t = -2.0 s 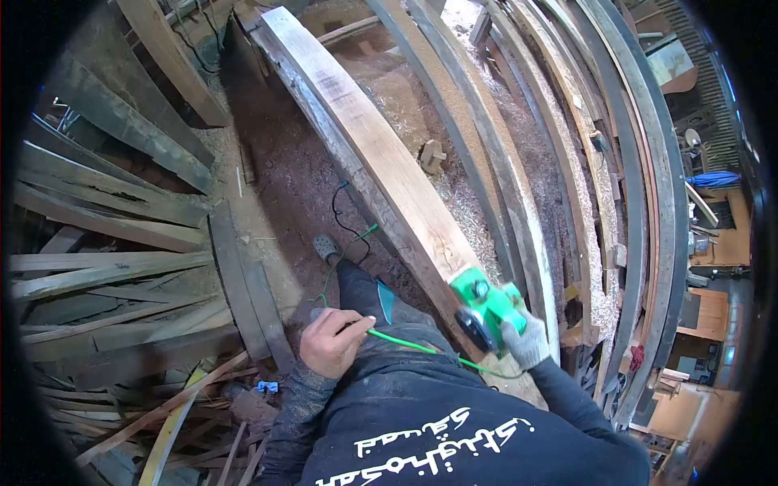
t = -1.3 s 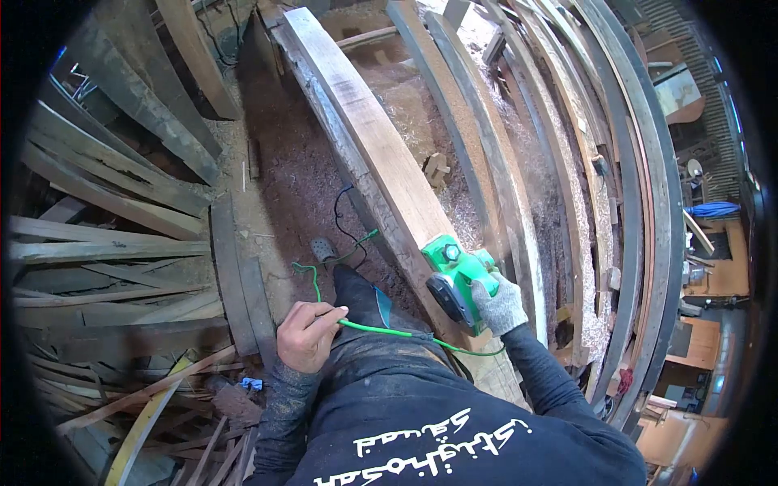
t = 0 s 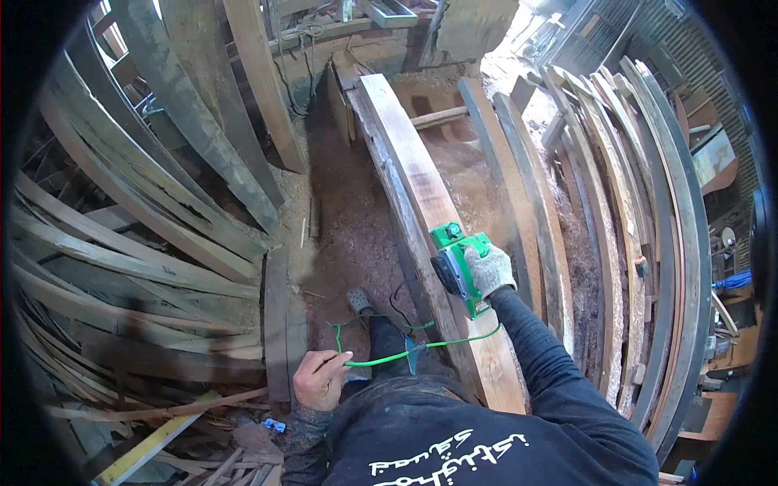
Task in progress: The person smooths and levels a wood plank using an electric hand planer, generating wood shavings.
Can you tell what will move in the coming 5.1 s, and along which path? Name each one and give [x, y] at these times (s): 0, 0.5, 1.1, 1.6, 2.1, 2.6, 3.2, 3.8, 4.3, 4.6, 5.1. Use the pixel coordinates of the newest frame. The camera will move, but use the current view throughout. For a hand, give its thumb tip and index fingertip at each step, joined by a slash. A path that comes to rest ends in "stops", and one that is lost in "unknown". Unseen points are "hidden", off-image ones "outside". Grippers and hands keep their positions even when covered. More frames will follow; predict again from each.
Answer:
green electric hand planer: [461, 266] [422, 176] [394, 123] [384, 104] [412, 182] [479, 359] [487, 364] [451, 260] [416, 189] [405, 164] [386, 120]
green power cord: [404, 354] [373, 218] [357, 171] [352, 176] [343, 247] [394, 416] [411, 421] [391, 302] [359, 245] [346, 218] [340, 142]
left hand: [346, 368]/[347, 353] [321, 237]/[324, 223] [315, 199]/[319, 186] [322, 218]/[324, 201] [294, 284]/[290, 270] [343, 411]/[343, 400] [358, 416]/[360, 407] [336, 309]/[334, 292] [310, 270]/[307, 257] [296, 250]/[295, 236] [298, 168]/[301, 153]
right hand: [466, 249]/[469, 252] [426, 156]/[436, 169] [400, 107]/[402, 110] [380, 82]/[383, 87] [420, 155]/[420, 168] [494, 354]/[495, 356] [501, 363]/[505, 361] [459, 248]/[467, 255] [420, 168]/[432, 178] [405, 141]/[418, 152] [384, 102]/[397, 113]

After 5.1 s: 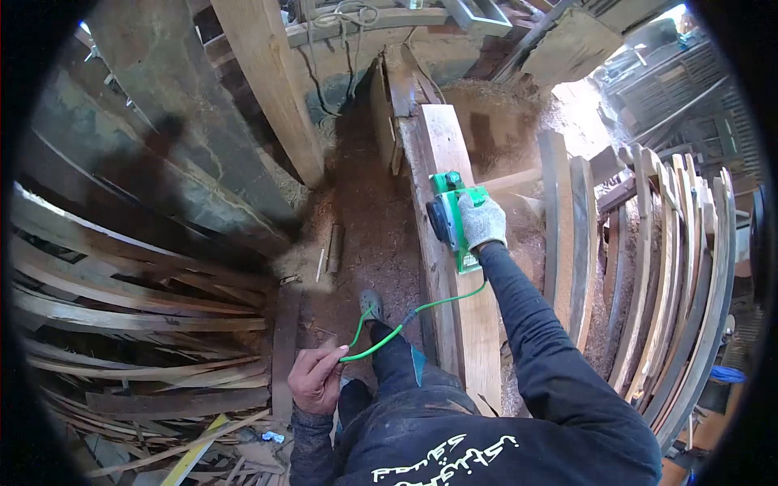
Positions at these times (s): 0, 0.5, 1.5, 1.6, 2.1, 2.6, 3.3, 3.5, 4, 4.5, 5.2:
green electric hand planer: [456, 219] [443, 143] [454, 460] [453, 451] [466, 468] [475, 423] [472, 348] [470, 320] [463, 247] [451, 202] [439, 147]
green power cord: [399, 327] [395, 286] [409, 473] [413, 453] [438, 463] [434, 417] [426, 351] [423, 330] [415, 289] [408, 270] [399, 243]
left hand: [338, 364]/[343, 348] [349, 343]/[350, 326] [379, 437]/[394, 436] [390, 416]/[405, 415] [422, 428]/[433, 430] [413, 381]/[423, 380] [395, 316]/[406, 309] [390, 299]/[401, 292] [380, 268]/[389, 260] [369, 258]/[379, 250] [359, 262]/[368, 253]
right hand: [462, 195]/[472, 205] [450, 114]/[458, 128] [450, 472]/[453, 469] [447, 469]/[452, 466] [456, 483]/[463, 482] [467, 437]/[473, 435] [468, 359]/[473, 362] [468, 327]/[475, 335] [464, 248]/[472, 261] [456, 197]/[458, 205] [445, 136]/[445, 136]

